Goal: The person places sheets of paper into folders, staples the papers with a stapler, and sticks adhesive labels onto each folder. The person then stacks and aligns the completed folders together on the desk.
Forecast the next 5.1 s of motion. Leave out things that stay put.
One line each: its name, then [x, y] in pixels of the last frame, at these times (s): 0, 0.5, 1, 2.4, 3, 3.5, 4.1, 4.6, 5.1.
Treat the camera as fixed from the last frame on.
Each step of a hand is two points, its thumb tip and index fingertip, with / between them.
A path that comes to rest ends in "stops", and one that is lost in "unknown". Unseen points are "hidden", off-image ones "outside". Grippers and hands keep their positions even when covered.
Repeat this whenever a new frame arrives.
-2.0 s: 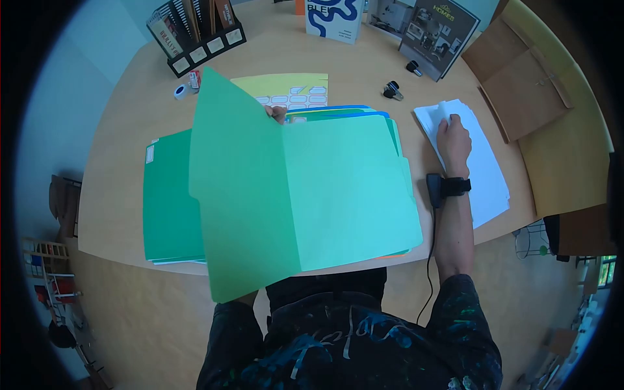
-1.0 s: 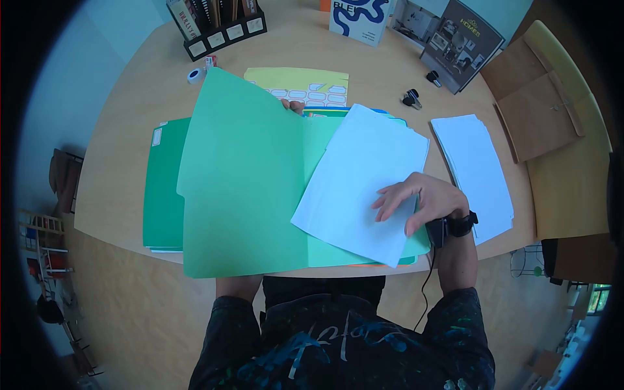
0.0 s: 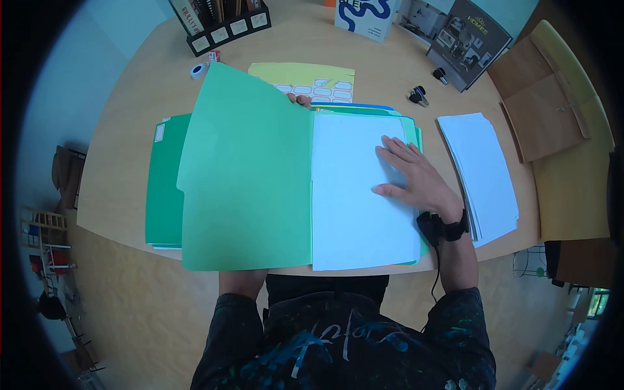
green file folder: [304, 187] [304, 186] [306, 188] [302, 183] [303, 186] [367, 191] [365, 197] [360, 200] [372, 187]
left hand: [294, 115]/[305, 122] [294, 114]/[305, 120] [295, 112]/[306, 119] [281, 98]/[290, 106] [322, 103]/[317, 103] [333, 127]/[325, 108] [331, 125]/[324, 108] [321, 107]/[319, 99] [340, 133]/[339, 125]
right hand: [378, 190]/[383, 150] [378, 183]/[381, 143] [409, 93]/[424, 80] [410, 100]/[421, 95] [390, 179]/[385, 146] [394, 174]/[394, 144] [349, 98]/[348, 84] [323, 123]/[333, 106] [372, 100]/[371, 99]

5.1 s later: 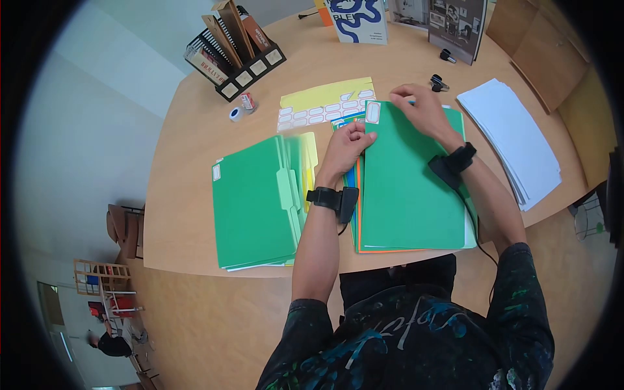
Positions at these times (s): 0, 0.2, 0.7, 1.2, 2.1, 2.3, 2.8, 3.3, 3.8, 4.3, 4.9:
green file folder: [414, 175] [408, 166] [419, 164] [426, 157] [246, 164] [246, 195] [252, 200] stops
green file folder: hidden [410, 241] [410, 241] [410, 241] [410, 241] [410, 241] [404, 181] [406, 178] [406, 177] [405, 174] [411, 185]
left hand: [375, 136]/[372, 129] [366, 127]/[367, 127] [360, 125]/[360, 120] [351, 123]/[354, 123] [194, 154]/[189, 149] [207, 173]/[201, 168] [319, 122]/[312, 122] [359, 131]/[342, 128] [359, 130]/[344, 121] [354, 120]/[352, 117] [361, 126]/[359, 121]
right hand: [392, 99]/[392, 99] [443, 90]/[441, 89] [451, 99]/[444, 99] [445, 97]/[436, 102] [434, 118]/[434, 112] [433, 123]/[433, 112] [433, 128]/[449, 116] [438, 113]/[444, 106] [439, 107]/[441, 102] [445, 96]/[436, 97] [434, 112]/[428, 99]

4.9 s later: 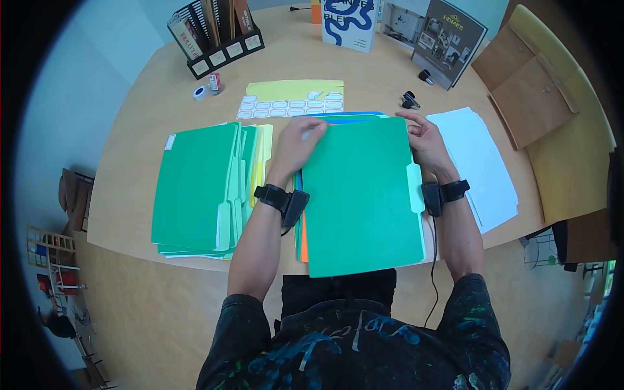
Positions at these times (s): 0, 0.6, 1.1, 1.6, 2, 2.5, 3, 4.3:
green file folder: [363, 195] [363, 197] [307, 198] [312, 197] [312, 196] [304, 195] [309, 196] [312, 195]
white paper sheets: hidden hidden [483, 166] [479, 160] [458, 116] [353, 194] [368, 192] [369, 195]
left hand: [322, 127]/[321, 122] [331, 132]/[328, 127] [298, 111]/[306, 117] [290, 117]/[299, 122] [285, 116]/[293, 121] [277, 117]/[287, 121] [278, 117]/[288, 121] [281, 116]/[292, 120]
right hand: [400, 127]/[397, 113] [397, 131]/[394, 123] [421, 123]/[425, 118] [447, 130]/[452, 135] [455, 116]/[459, 115] [392, 217]/[383, 208] [372, 205]/[362, 160] [400, 104]/[412, 92]

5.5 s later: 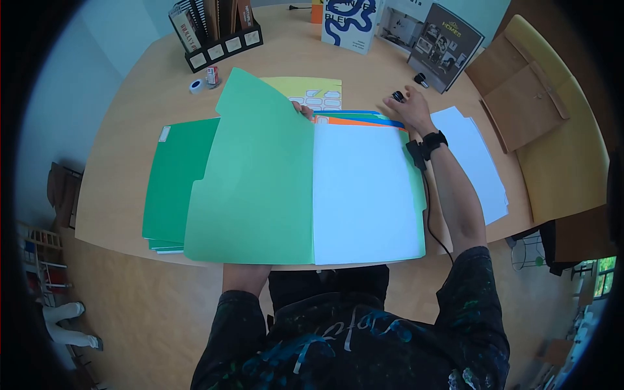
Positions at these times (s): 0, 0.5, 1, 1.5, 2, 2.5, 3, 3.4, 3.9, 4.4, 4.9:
green file folder: hidden [309, 190] [371, 192] [363, 192] [367, 193] [358, 193] [359, 174] [358, 172] [357, 171] [259, 140] [189, 181]
right hand: [390, 100]/[401, 94] [387, 172]/[383, 148] [392, 168]/[391, 154] [410, 98]/[408, 99] [338, 108]/[334, 93] [325, 124]/[331, 115] [396, 119]/[404, 106] [389, 123]/[392, 114] [387, 127]/[391, 115] [389, 124]/[385, 125] [387, 125]/[382, 127]

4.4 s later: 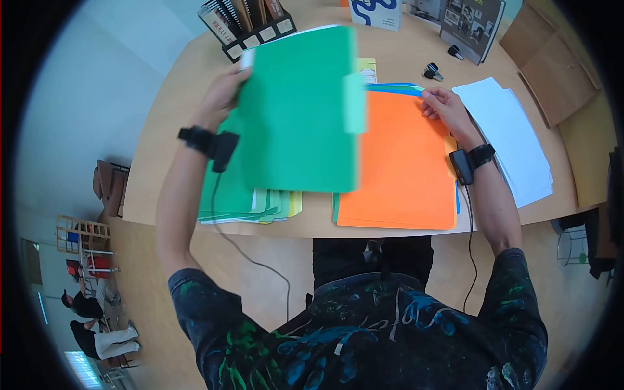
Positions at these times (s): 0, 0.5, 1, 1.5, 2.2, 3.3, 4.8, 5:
green file folder: [297, 112] [236, 159] [219, 140] stops
orange file folder: [400, 161] [400, 161] [400, 161] [396, 158] [397, 156] [411, 155] [347, 156] [347, 156]
white paper sheets: hidden hidden hidden hidden [508, 135] [508, 135] [483, 91] [434, 66]
left hand: [251, 70]/[258, 70] [204, 128]/[200, 123] [350, 88]/[343, 85] [357, 93]/[348, 88] [358, 85]/[354, 81] [359, 83]/[361, 84] [318, 196]/[310, 179] [315, 198]/[308, 185]
right hand: [425, 93]/[421, 95] [423, 95]/[419, 97] [421, 96]/[419, 101] [420, 97]/[419, 101] [435, 84]/[435, 80] [437, 95]/[435, 90] [476, 83]/[481, 84] [447, 97]/[444, 94]

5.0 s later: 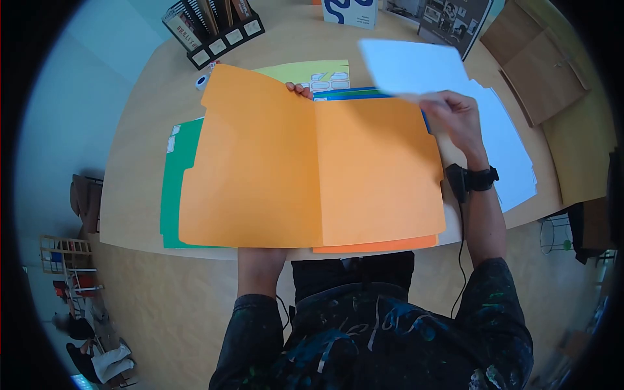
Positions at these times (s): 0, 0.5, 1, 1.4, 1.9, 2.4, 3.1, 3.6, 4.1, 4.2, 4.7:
small black stapler: [412, 73] [412, 73] [412, 73] [412, 73] [412, 73] [412, 73] [409, 73] [362, 69] [379, 61] [407, 61] [421, 70]
white paper sheets: [414, 70] [373, 161] [369, 164] [376, 180] stops
right hand: [428, 105]/[424, 101] [397, 169]/[386, 147] [390, 176]/[378, 131] [395, 193]/[375, 142] [394, 179]/[373, 137] unknown

